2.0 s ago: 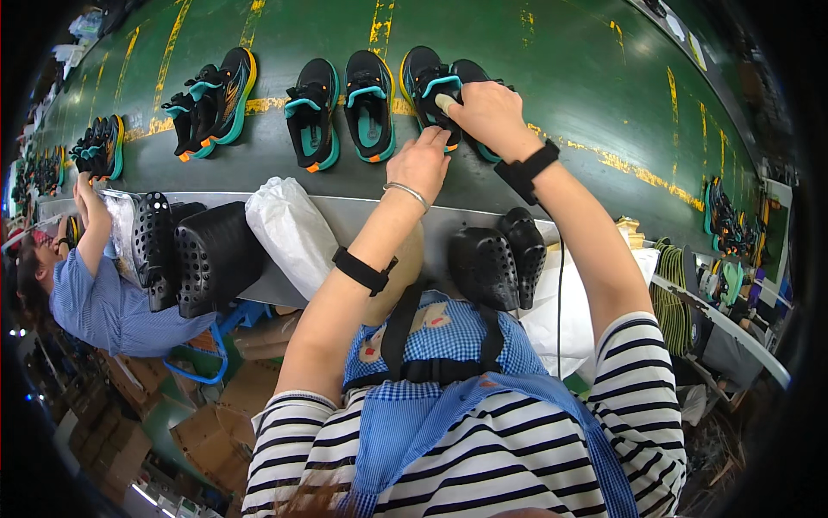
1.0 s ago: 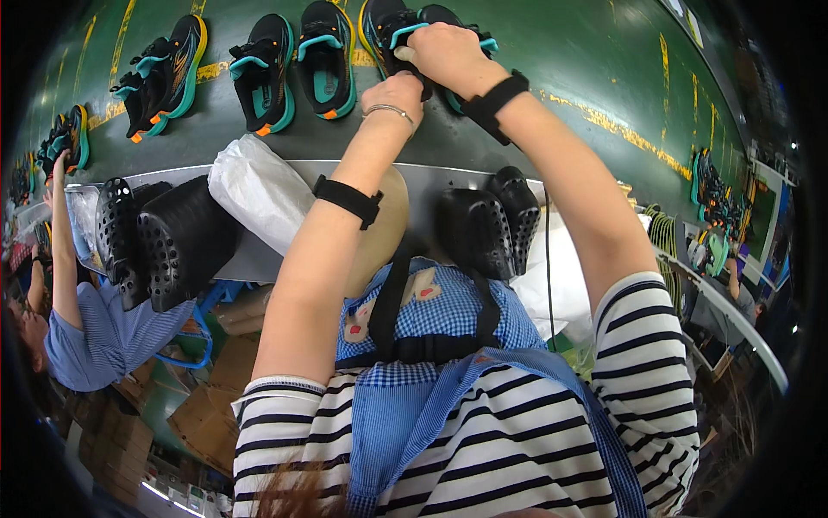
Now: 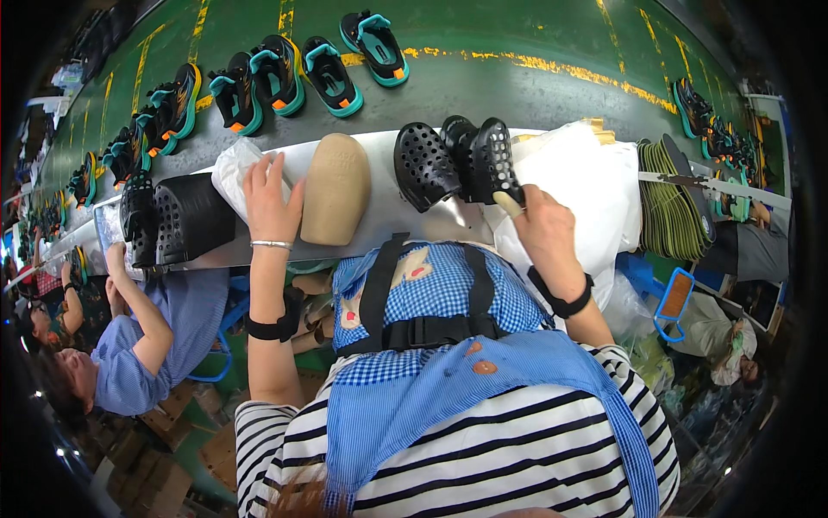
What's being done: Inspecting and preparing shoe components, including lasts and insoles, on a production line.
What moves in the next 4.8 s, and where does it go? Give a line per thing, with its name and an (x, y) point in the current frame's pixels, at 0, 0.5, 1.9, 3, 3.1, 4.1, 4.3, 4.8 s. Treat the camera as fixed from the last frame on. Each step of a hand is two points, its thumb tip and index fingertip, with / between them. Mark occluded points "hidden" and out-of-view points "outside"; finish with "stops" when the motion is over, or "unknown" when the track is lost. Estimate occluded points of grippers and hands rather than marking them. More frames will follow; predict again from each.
black and teal sneaker: (375, 47) (375, 47) (372, 49) (359, 43) stops
black perforated shoe insert: (492, 158) (400, 101) hidden hidden hidden hidden hidden hidden
black perforated shoe insert: (137, 207) (137, 207) (137, 207) (137, 207) (137, 207) (137, 207) (137, 207) (187, 137)
stack of white paper shoe forms: (243, 175) (243, 175) (243, 175) (267, 189) (267, 187) (295, 210) (299, 223) (299, 223)
left hand: (300, 184)/(284, 155) (403, 105)/(408, 97) (399, 109)/(389, 102) (272, 181)/(237, 199) (276, 182)/(238, 190) (310, 211)/(257, 200) (288, 257)/(251, 241) (375, 397)/(363, 392)
right hand: (502, 199)/(528, 203) (430, 143)/(453, 125) (379, 81)/(390, 80) (436, 131)/(437, 123) (446, 151)/(447, 142) (333, 251)/(330, 240) (249, 187)/(246, 176) (183, 128)/(182, 126)

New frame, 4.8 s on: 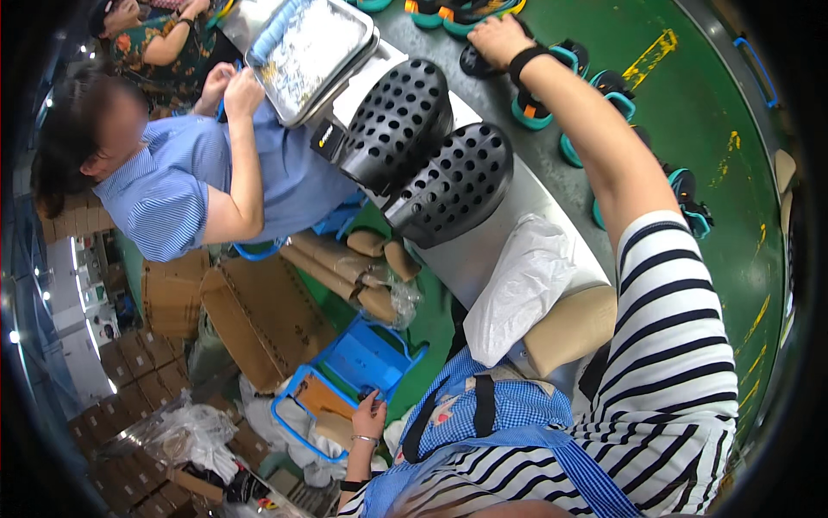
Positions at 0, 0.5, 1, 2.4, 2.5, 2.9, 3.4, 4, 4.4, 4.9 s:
black perforated shoe insert: (481, 58) (465, 103) (427, 204) (466, 41) (455, 40) (461, 196) hidden hidden hidden hidden
short stack of tan cardboard shoe forms: (334, 430) (334, 430) (334, 430) (334, 430) (334, 430) (334, 430) (326, 422) (328, 410) (321, 405) (321, 402)
left hand: (383, 405)/(375, 391) (391, 402)/(385, 389) (383, 393)/(377, 381) (428, 423)/(424, 417) (435, 426)/(430, 421) (389, 429)/(372, 437) (348, 410)/(337, 414) (350, 397)/(334, 407) (339, 393)/(323, 405) (339, 389)/(320, 397)
right hand: (482, 45)/(481, 40) (480, 20)/(477, 0) (449, 144)/(485, 169) (480, 35)/(482, 9) (486, 32)/(483, 4) (376, 124)/(346, 57) (341, 347)/(321, 328) (350, 324)/(340, 307) (373, 312)/(362, 298) (368, 309)/(360, 297)

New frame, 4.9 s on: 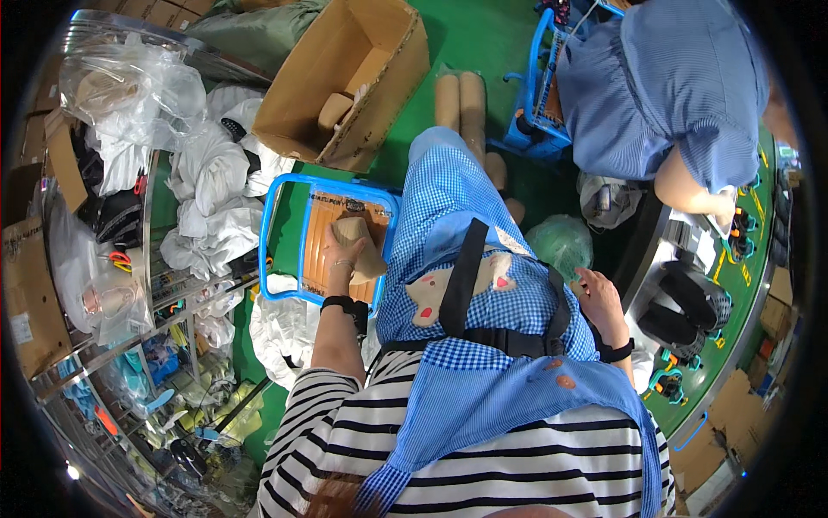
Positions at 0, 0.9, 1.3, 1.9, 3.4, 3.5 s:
short stack of tan cardboard shoe forms: (357, 246) (362, 78) (360, 66) hidden (365, 12) (369, 3)
left hand: (364, 242)/(327, 223) (379, 84)/(377, 90) (372, 72)/(373, 85) unknown
right hand: (580, 288)/(580, 272) (563, 119)/(575, 122) (570, 134)/(580, 144) (568, 131)/(579, 136) (558, 129)/(561, 136) (561, 127)/(564, 134)

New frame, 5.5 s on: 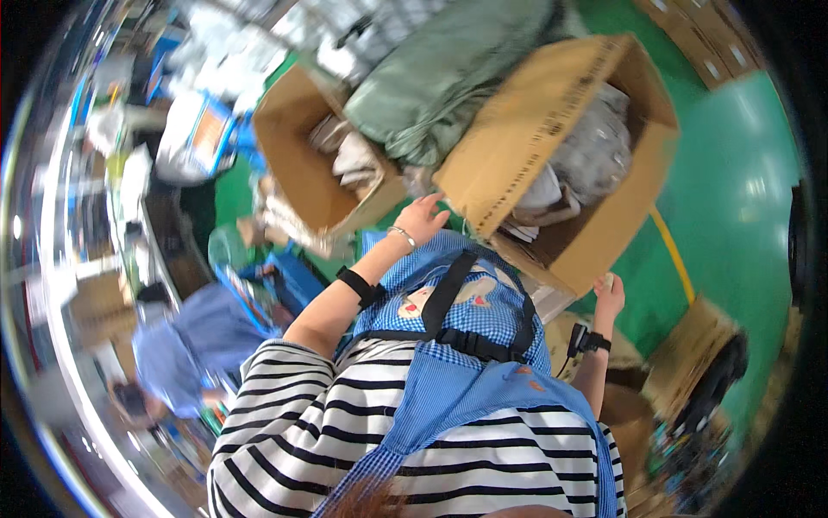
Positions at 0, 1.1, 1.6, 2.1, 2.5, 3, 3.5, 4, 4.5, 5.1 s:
left hand: (445, 216)/(436, 192) (329, 401)/(336, 410) (331, 393)/(346, 392) (311, 427)/(321, 427) (206, 387)/(219, 397) (213, 328)/(217, 324) (247, 283)/(253, 286) (197, 245)/(197, 250) (166, 264)/(168, 287) (167, 260)/(170, 280)
right hand: (603, 279)/(601, 274) (498, 317)/(501, 307) (457, 270)/(467, 272) (333, 267)/(348, 277) (194, 275)/(204, 282) (203, 210)/(212, 209) (249, 111)/(252, 109) (240, 126)/(244, 124) (202, 149)/(207, 147) (172, 165)/(174, 164)

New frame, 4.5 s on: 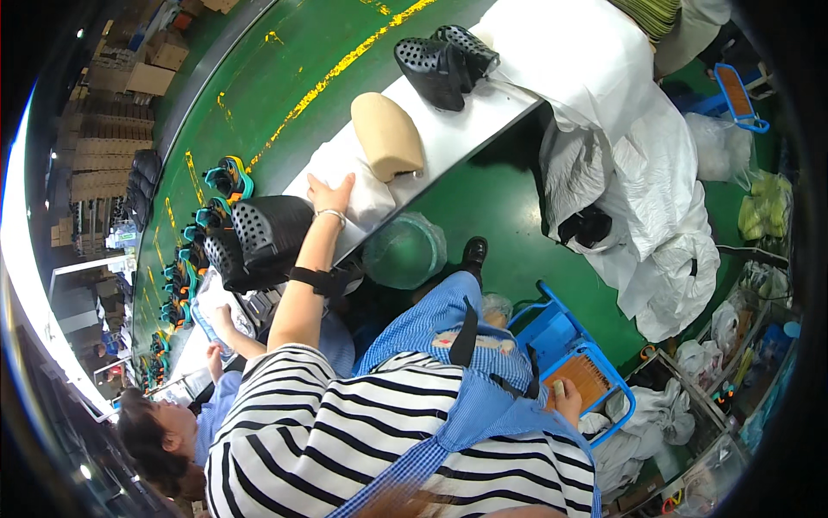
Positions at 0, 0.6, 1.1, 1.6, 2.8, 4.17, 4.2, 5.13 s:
stack of white paper shoe forms: (352, 185) (358, 178) (359, 171) (360, 176) (361, 185) (698, 109) (702, 116) (566, 475)
left hand: (355, 176)/(304, 175) (367, 176)/(322, 176) (361, 171)/(318, 164) (362, 165)/(330, 167) (357, 173)/(352, 182) (650, 47)/(613, 22) (659, 55)/(624, 31) (739, 440)/(738, 421)
right hand: (556, 387)/(556, 384) (599, 238)/(599, 234) (560, 80)/(551, 75) (435, 109)/(422, 106) (429, 160)/(435, 156) (621, 145)/(659, 117) (627, 149)/(664, 126) (548, 463)/(549, 450)

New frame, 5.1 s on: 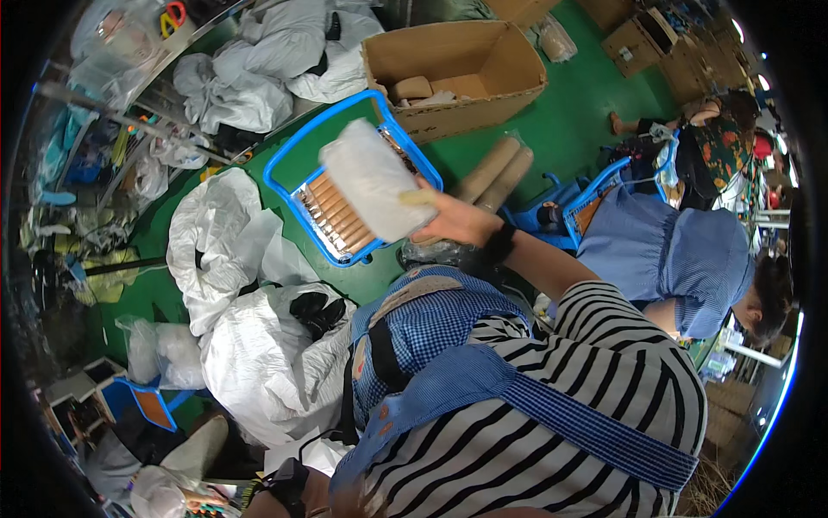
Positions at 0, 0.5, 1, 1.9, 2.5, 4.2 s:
stack of white paper shoe forms: (376, 179) (437, 210) (454, 197) (499, 67) hidden hidden
blue chair with wooden seat: (344, 201) (344, 201) (344, 201) (374, 171) (382, 173) (462, 340)
left hand: (203, 454)/(172, 387) (64, 287)/(69, 266) (236, 125)/(225, 109) (323, 144)/(323, 141) (311, 152)/(310, 149) (492, 412)/(474, 403)
right hand: (406, 204)/(395, 182) (456, 227)/(440, 224) (471, 214)/(462, 206) (502, 92)/(506, 70) (429, 202)/(431, 192) (460, 430)/(497, 433)

